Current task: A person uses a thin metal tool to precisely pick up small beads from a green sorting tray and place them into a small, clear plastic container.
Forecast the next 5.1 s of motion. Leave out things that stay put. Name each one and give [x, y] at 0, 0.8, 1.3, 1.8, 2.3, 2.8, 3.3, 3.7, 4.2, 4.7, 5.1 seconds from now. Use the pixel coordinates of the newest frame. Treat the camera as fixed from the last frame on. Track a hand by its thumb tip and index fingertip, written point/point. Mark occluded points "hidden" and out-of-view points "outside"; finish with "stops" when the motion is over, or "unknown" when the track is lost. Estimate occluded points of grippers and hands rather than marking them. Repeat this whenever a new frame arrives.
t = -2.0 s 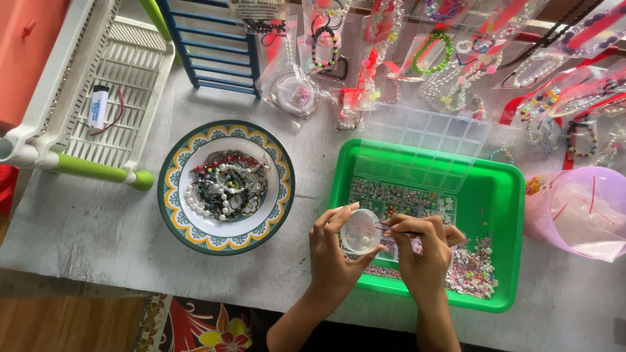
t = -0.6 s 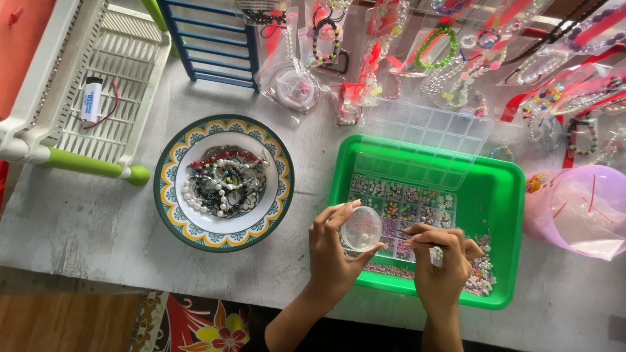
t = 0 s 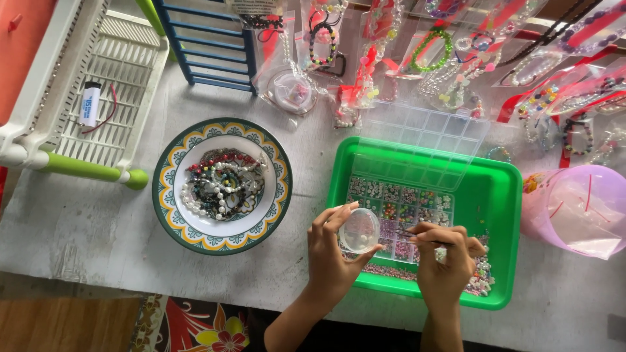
thin metal tweezers: [424, 240] [439, 241] [396, 233] [417, 238] [396, 237] [395, 235] [397, 234] [397, 235] [399, 235] [412, 239] [405, 239]
right hand: [417, 232]/[420, 237] [428, 235]/[434, 240] [391, 231]/[392, 231] [407, 233]/[412, 236] [387, 236]/[391, 234] [393, 231]/[393, 235] [392, 230]/[395, 234] [391, 232]/[394, 235] [394, 230]/[395, 236] [406, 236]/[412, 238] [399, 233]/[400, 238]

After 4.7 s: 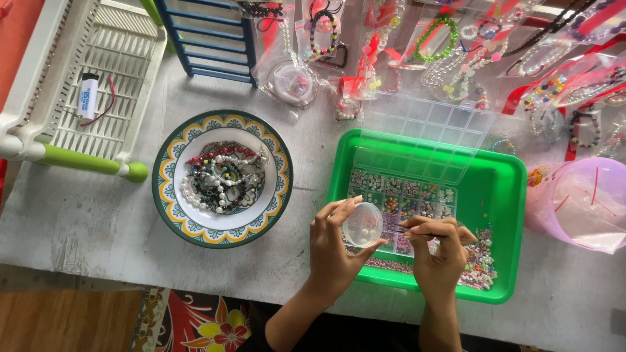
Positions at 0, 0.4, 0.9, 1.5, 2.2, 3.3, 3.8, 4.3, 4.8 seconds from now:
small round clear plastic container: [362, 224] [362, 224] [363, 225] [362, 225] [363, 224] [347, 218] [358, 223] [464, 272] [468, 250]
thin metal tweezers: [415, 233] [407, 232] [398, 228] [420, 238] [457, 230] [414, 230] [464, 231] [523, 251] [510, 262]
left hand: [386, 241]/[354, 206] [386, 241]/[354, 206] [386, 241]/[355, 207] [386, 241]/[355, 206] [386, 242]/[355, 206] [373, 233]/[331, 202] [382, 242]/[342, 207] [462, 296]/[487, 251] [446, 270]/[483, 234]
right hand: [409, 229]/[415, 231] [402, 226]/[402, 231] [395, 224]/[393, 228] [418, 232]/[419, 237] [452, 225]/[455, 234] [404, 227]/[407, 229] [453, 230]/[462, 232] [517, 250]/[518, 248] [504, 263]/[500, 263]

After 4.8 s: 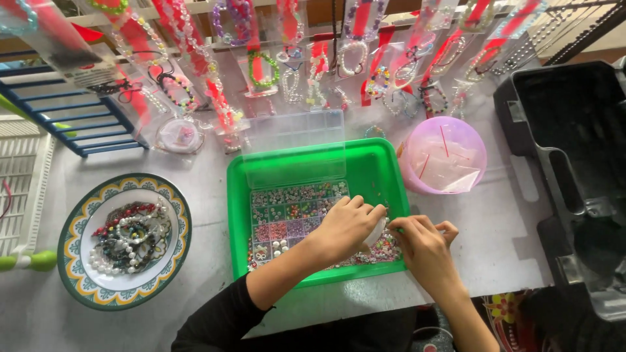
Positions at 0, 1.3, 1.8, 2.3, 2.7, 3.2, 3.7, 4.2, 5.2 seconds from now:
small round clear plastic container: [376, 231] [388, 243] [377, 229] [378, 243] [351, 236] [279, 214] [278, 205] [252, 201] [270, 209]
thin metal tweezers: [399, 229] [408, 253] [430, 256] [438, 259] [426, 235] [336, 173] [306, 192] [306, 175] [337, 186]
left hand: [365, 255]/[381, 212] [384, 270]/[397, 231] [371, 253]/[383, 210] [378, 273]/[378, 225] [358, 275]/[337, 218] [301, 239]/[258, 200] [300, 228]/[258, 193] [273, 222]/[234, 190] [283, 234]/[261, 192]
right hand: [396, 231]/[391, 232] [403, 251]/[398, 252] [438, 257]/[432, 255] [448, 259]/[440, 258] [442, 240]/[434, 230] [327, 177]/[337, 173] [304, 195]/[307, 189] [299, 178]/[306, 174] [333, 193]/[335, 188]

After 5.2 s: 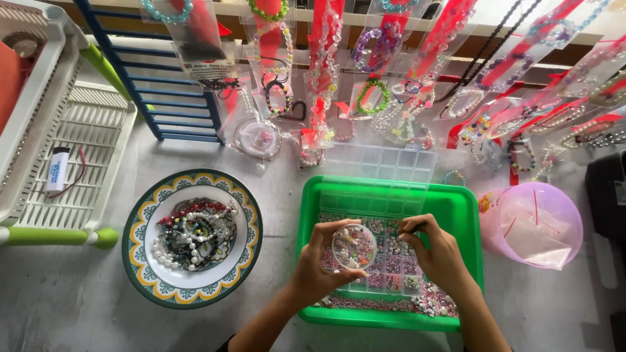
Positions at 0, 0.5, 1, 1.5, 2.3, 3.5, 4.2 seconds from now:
small round clear plastic container: [354, 246] [358, 252] [355, 248] [353, 245] [350, 241] [349, 242] [313, 226]
thin metal tweezers: [411, 230] [385, 246] [411, 222] [413, 220] [389, 214] [378, 232] [360, 209]
left hand: [365, 277]/[347, 226] [368, 282]/[353, 230] [365, 278]/[348, 227] [363, 274]/[345, 224] [361, 270]/[343, 222] [361, 270]/[341, 223] [335, 245]/[295, 215]
right hand: [404, 236]/[408, 231] [378, 249]/[383, 246] [404, 224]/[411, 222] [404, 223]/[414, 220] [383, 220]/[384, 213] [374, 228]/[376, 236] [356, 208]/[359, 209]

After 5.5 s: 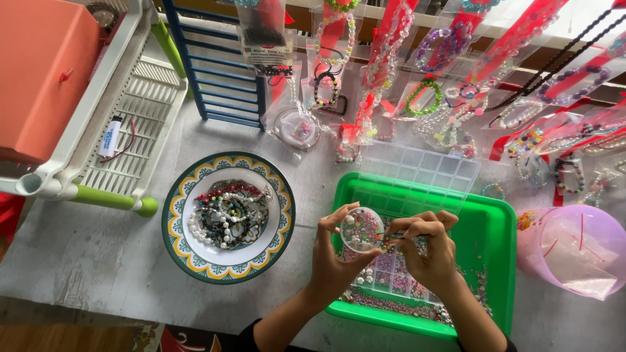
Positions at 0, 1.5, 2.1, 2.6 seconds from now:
small round clear plastic container: [362, 230] [376, 241] stops
thin metal tweezers: [401, 237] [447, 250] [420, 249] [419, 244]
left hand: [378, 253]/[347, 214] [389, 268]/[364, 222] stops
right hand: [394, 238]/[407, 236] [433, 245]/[450, 249] [410, 245]/[422, 246] [409, 242]/[419, 240]

